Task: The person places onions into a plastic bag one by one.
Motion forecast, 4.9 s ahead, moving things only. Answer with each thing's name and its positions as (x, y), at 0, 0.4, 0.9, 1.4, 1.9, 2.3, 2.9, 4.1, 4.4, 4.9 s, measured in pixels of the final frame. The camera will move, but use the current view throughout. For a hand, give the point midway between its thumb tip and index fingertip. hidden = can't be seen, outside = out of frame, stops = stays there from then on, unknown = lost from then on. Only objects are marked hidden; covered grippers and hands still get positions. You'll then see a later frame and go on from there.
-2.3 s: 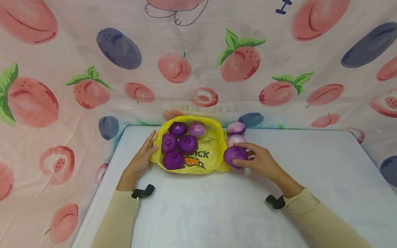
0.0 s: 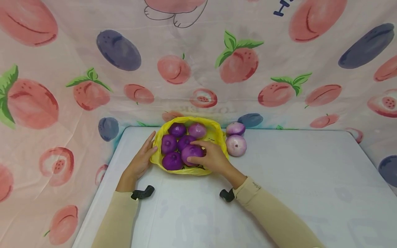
right hand: (190, 151) (189, 153) (188, 157) (188, 158) (189, 157) (192, 154) (203, 145) (237, 137) (237, 140) (236, 141)

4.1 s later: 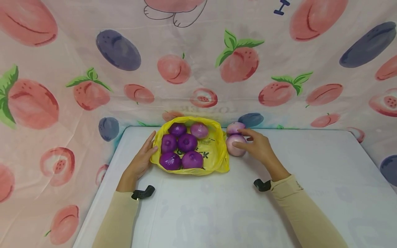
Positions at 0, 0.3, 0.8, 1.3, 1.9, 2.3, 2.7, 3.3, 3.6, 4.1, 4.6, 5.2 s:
round pale pink onion: (236, 145) (237, 145) (236, 146) (236, 148) (237, 147) (230, 146) (220, 145) (210, 146) (208, 147) (210, 151) (211, 154) (210, 155)
right hand: (237, 137) (237, 140) (237, 141) (236, 142) (237, 141) (230, 139) (220, 139) (210, 142) (209, 143) (210, 146) (211, 149) (211, 150)

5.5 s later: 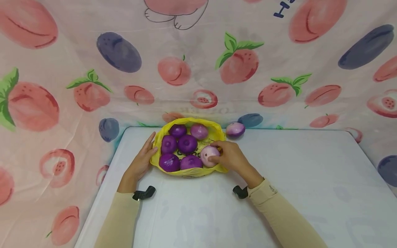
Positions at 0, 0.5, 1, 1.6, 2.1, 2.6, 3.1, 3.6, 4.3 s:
right hand: (210, 152) (211, 153) (219, 142) (232, 130) (237, 127) (238, 128) (239, 129) stops

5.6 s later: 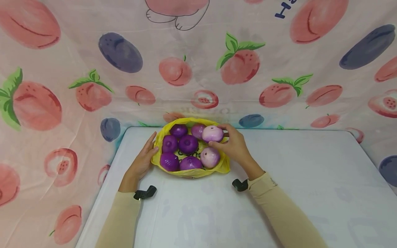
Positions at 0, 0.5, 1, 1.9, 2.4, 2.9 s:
pale pink and purple onion: (213, 134) (209, 136) (207, 138) (206, 139) stops
right hand: (214, 135) (210, 137) (208, 139) stops

